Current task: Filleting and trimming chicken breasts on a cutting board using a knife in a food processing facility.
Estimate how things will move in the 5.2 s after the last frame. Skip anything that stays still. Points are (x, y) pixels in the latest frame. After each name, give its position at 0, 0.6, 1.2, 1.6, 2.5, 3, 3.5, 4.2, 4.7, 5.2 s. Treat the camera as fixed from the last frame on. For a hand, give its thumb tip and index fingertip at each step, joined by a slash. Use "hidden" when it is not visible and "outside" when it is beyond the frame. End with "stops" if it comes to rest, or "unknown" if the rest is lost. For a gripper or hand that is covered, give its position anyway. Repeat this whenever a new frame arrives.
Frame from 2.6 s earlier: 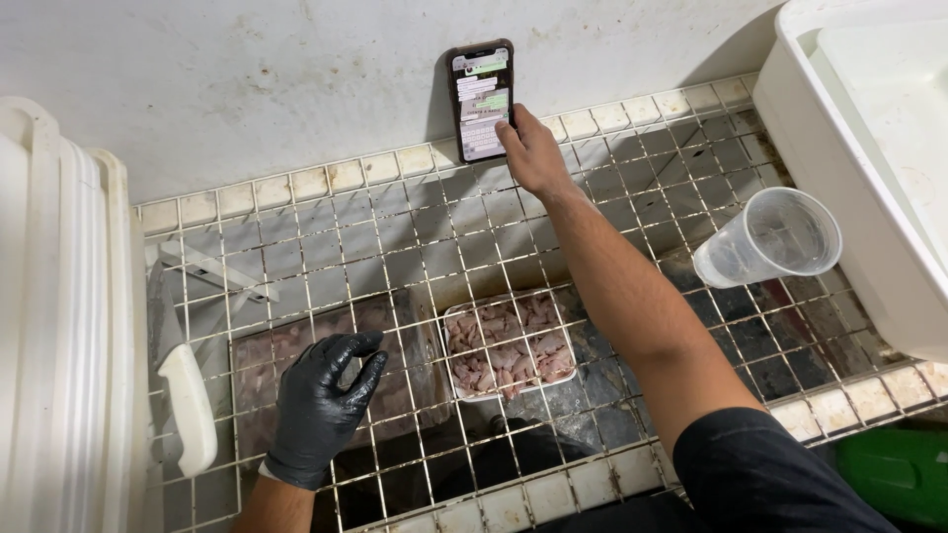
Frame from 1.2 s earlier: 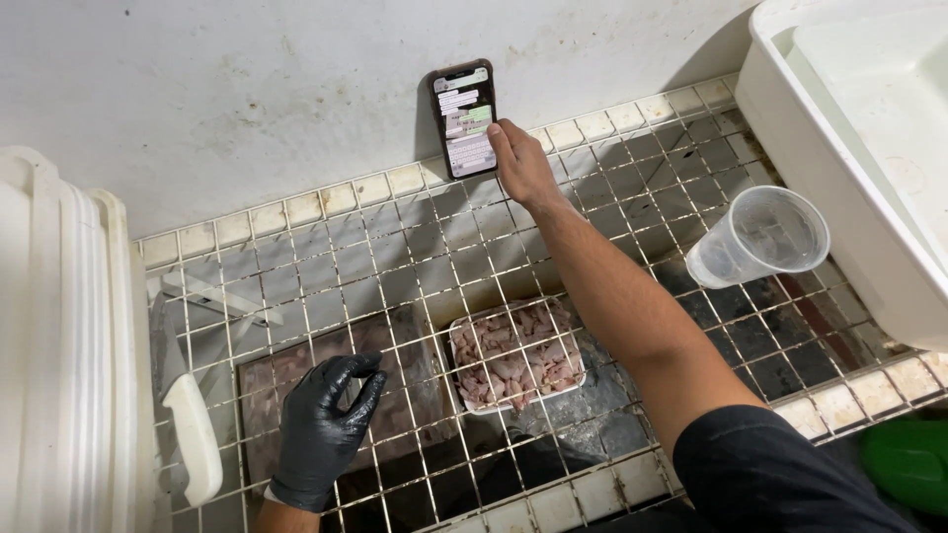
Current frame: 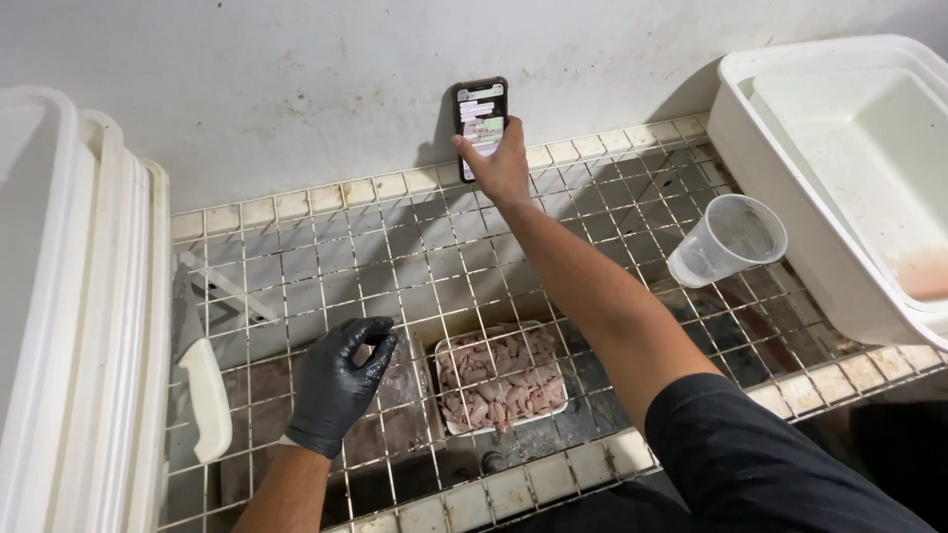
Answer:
right hand: (455, 138)/(499, 123) (461, 139)/(498, 125) (468, 137)/(498, 125) (482, 132)/(499, 123) (517, 130)/(508, 128) (514, 128)/(506, 126) stops

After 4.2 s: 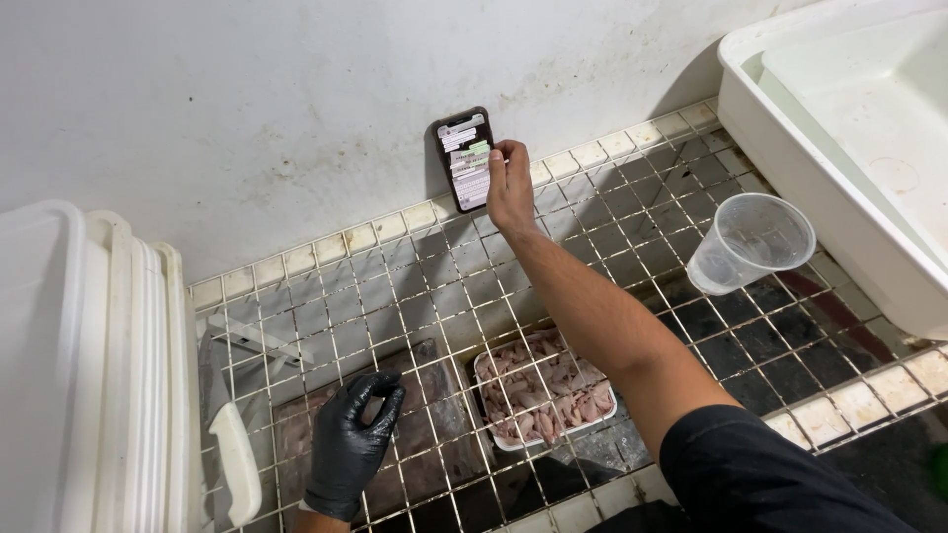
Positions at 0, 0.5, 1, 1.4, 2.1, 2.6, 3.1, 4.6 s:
right hand: (499, 150)/(495, 150) (498, 150)/(494, 149) (498, 150)/(494, 149) (499, 150)/(494, 149) (480, 155)/(496, 145) (470, 164)/(491, 141) (499, 153)/(496, 145) (482, 200)/(495, 164)

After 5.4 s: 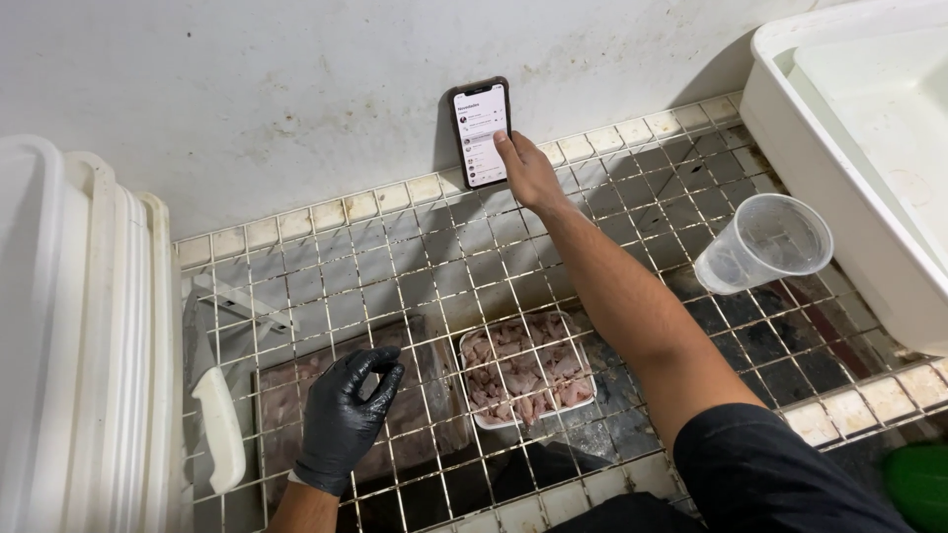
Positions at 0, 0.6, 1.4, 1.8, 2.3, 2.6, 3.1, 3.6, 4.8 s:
right hand: (499, 130)/(490, 145) (511, 131)/(496, 152) (510, 132)/(497, 152) (510, 132)/(496, 150) (515, 129)/(492, 143) (515, 129)/(494, 145) (516, 127)/(494, 144) stops

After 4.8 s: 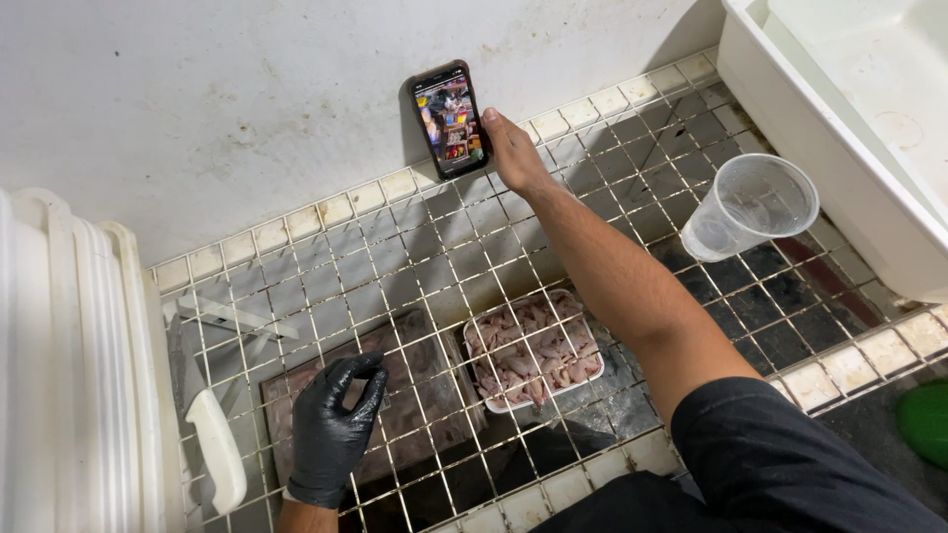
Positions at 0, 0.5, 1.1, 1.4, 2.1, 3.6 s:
right hand: (489, 108)/(468, 128) (490, 108)/(469, 126) (468, 129)/(479, 146) (482, 136)/(478, 144) (477, 127)/(479, 143) (463, 143)/(476, 131)

